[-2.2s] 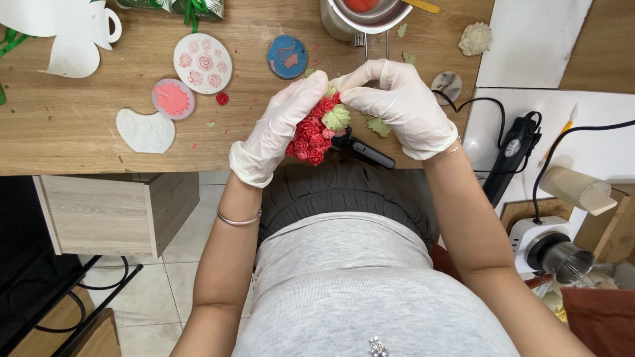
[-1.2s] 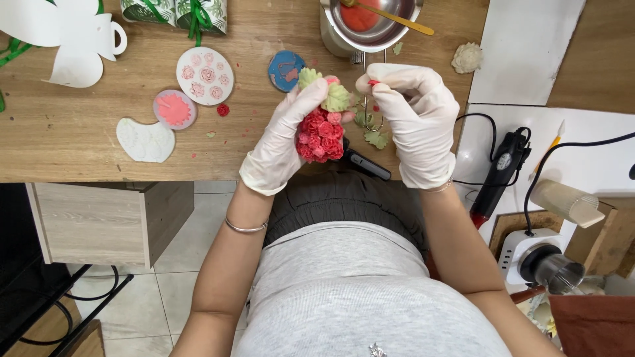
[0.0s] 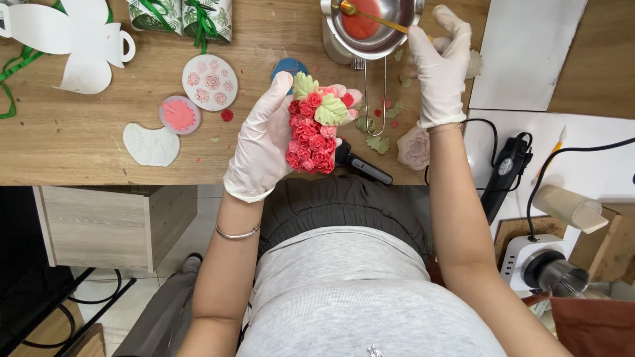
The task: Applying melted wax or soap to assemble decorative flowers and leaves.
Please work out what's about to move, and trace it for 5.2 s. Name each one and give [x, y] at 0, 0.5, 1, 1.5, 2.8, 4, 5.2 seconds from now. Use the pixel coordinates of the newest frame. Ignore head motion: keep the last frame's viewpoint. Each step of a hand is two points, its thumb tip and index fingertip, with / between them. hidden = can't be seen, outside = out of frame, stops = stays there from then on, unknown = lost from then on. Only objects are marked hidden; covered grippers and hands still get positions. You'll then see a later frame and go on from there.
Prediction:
red rose arrangement with green leaves: [314, 129] [301, 117] [286, 112] [260, 103] [200, 83] [188, 85] [302, 95]
small red wax flower: [347, 100] [329, 87] hidden hidden [270, 63] [234, 55] [343, 61]
long gold spoon: [382, 21] outside outside outside hidden hidden [452, 41]
left hand: [277, 76]/[322, 74] [261, 70]/[311, 68] [235, 71]/[297, 67] [213, 61]/[263, 60] [170, 18]/[227, 43] outside/[232, 48] [267, 14]/[332, 46]
right hand: [414, 32]/[437, 14] outside outside outside [267, 72]/[271, 44] [466, 19]/[466, 22] [513, 52]/[492, 56]

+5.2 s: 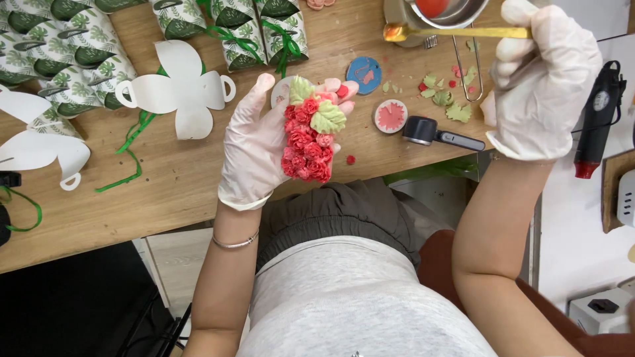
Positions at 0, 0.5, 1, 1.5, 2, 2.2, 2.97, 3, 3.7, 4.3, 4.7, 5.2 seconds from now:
red rose arrangement with green leaves: [311, 135] [303, 139] [302, 137] [296, 146] [279, 155] [280, 154] [234, 170] [232, 171] [202, 183] [207, 195] [240, 205] [231, 229]
small red wax flower: [342, 91] [335, 92] [332, 91] [329, 103] [314, 114] [315, 113] [289, 127] [284, 129] [223, 153] [226, 166] [256, 174] hidden
long gold spoon: [458, 33] [407, 75] [401, 79] hidden hidden hidden hidden hidden hidden hidden hidden hidden
left hand: [258, 76]/[329, 78] [244, 88]/[304, 80] [240, 86]/[303, 76] [241, 88]/[321, 88] [224, 98]/[297, 106] [223, 98]/[290, 102] [194, 125]/[257, 123] [193, 127]/[253, 124] [164, 157]/[205, 136] [167, 168]/[214, 149] [204, 180]/[242, 163] [197, 205]/[233, 194]
right hand: [543, 18]/[516, 29] [489, 53]/[464, 57] [483, 60]/[459, 65] [549, 5]/[527, 26] [480, 40]/[509, 21] [333, 123]/[346, 80] [292, 133]/[293, 111] [285, 135]/[287, 112] [232, 160]/[220, 137] [231, 171]/[232, 153] [262, 178]/[265, 168] [248, 194]/[246, 184]

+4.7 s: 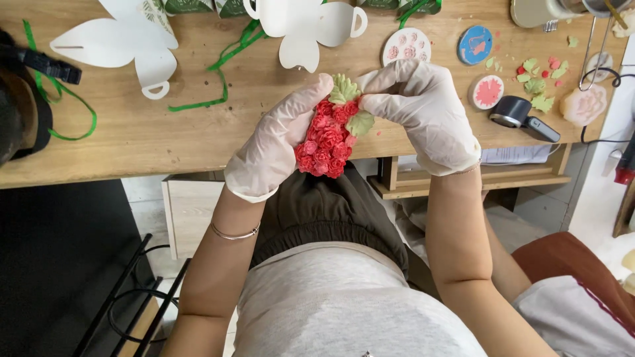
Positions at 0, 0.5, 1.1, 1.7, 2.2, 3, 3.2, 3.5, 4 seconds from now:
red rose arrangement with green leaves: [330, 132] [312, 158] [259, 129] [231, 117] [232, 117] [252, 109] [271, 108] [336, 106] [521, 110]
left hand: [310, 92]/[340, 87] [295, 120]/[325, 118] [240, 93]/[269, 79] [215, 77]/[251, 67] [219, 80]/[252, 68] [241, 76]/[273, 67] [264, 73]/[295, 68] [329, 49]/[366, 69] [534, 39]/[550, 66]
right hand: [363, 107]/[367, 96] [340, 122]/[337, 111] [294, 92]/[298, 84] [265, 81]/[272, 75] [265, 80]/[273, 76] [291, 81]/[297, 74] [317, 77]/[321, 75] [461, 87]/[444, 87] [587, 146]/[557, 140]

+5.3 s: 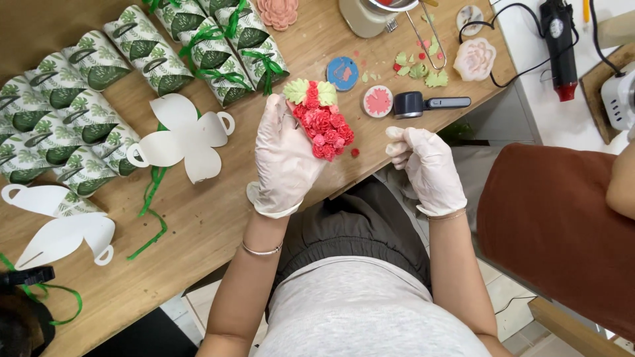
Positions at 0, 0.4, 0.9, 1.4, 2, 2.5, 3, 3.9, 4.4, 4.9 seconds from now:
red rose arrangement with green leaves: [320, 120] [336, 116] [354, 107] [381, 104] [391, 137] [377, 164] [374, 165] [374, 159] [376, 141] [377, 134]
pale green wax leaf: hidden hidden hidden [425, 34] [402, 70] [400, 128] [401, 142] [388, 136] [444, 16] [447, 17]
left hand: [270, 103]/[300, 87] [283, 90]/[334, 84] [315, 79]/[347, 83] [359, 72]/[380, 79] [381, 85]/[409, 116] [372, 106]/[389, 138] [371, 108]/[387, 139] [372, 104]/[384, 135] [352, 98]/[382, 122] [344, 100]/[375, 112]
right hand: [414, 131]/[395, 133] [452, 60]/[438, 63] [415, 53]/[417, 40] [429, 28]/[426, 31] [416, 65]/[404, 61] [399, 116]/[396, 128] [399, 133]/[394, 143] [393, 132]/[383, 133] [462, 3]/[462, 8] [405, 47]/[416, 35]

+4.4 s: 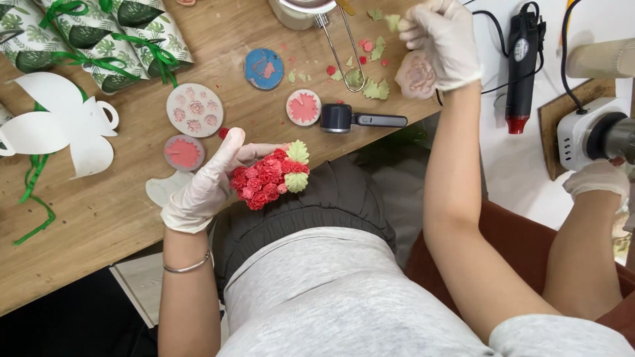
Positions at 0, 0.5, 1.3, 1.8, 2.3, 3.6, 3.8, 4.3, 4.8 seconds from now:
red rose arrangement with green leaves: [269, 177] [273, 168] [269, 166] [261, 171] [257, 166] [273, 160] stops
pale green wax leaf: [393, 22] [389, 27] [381, 36] [380, 32] [377, 23] outside outside [367, 0] outside
left hand: [235, 127]/[287, 151] [224, 129]/[282, 138] [220, 133]/[271, 141] [220, 133]/[264, 147] [215, 130]/[260, 145] [224, 127]/[272, 135] [224, 127]/[274, 134] [225, 129]/[273, 136] [227, 130]/[275, 138]
right hand: [414, 10]/[414, 16] [362, 47]/[376, 34] [398, 26]/[383, 9] [404, 26]/[390, 22] [400, 17]/[384, 14] outside outside outside outside

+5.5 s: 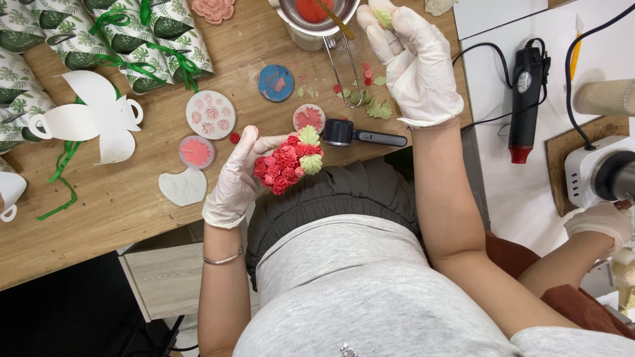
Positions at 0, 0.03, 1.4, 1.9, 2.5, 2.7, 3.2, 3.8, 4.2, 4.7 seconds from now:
red rose arrangement with green leaves: [288, 162] [288, 162] [291, 179] [284, 180] [272, 168] [272, 167] [274, 147] [261, 118] [265, 119] [257, 121]
pale green wax leaf: [383, 18] [383, 18] [325, 137] [319, 153] [308, 138] [308, 139] [317, 79] [309, 98] [308, 101] [326, 84]
left hand: [247, 128]/[290, 138] [247, 127]/[290, 138] [265, 129]/[313, 153] [262, 123]/[302, 154] [240, 111]/[290, 140] [240, 110]/[287, 140] [218, 106]/[278, 117] [202, 102]/[254, 83] [211, 105]/[259, 84] [202, 108]/[249, 89]
right hand: [407, 17]/[388, 5] [406, 18]/[387, 6] [330, 123]/[328, 126] [316, 137]/[320, 144] [311, 117]/[309, 127] [311, 119]/[308, 128] [329, 72]/[313, 83] [332, 91]/[322, 95] [328, 94]/[320, 98] [349, 75]/[338, 79]

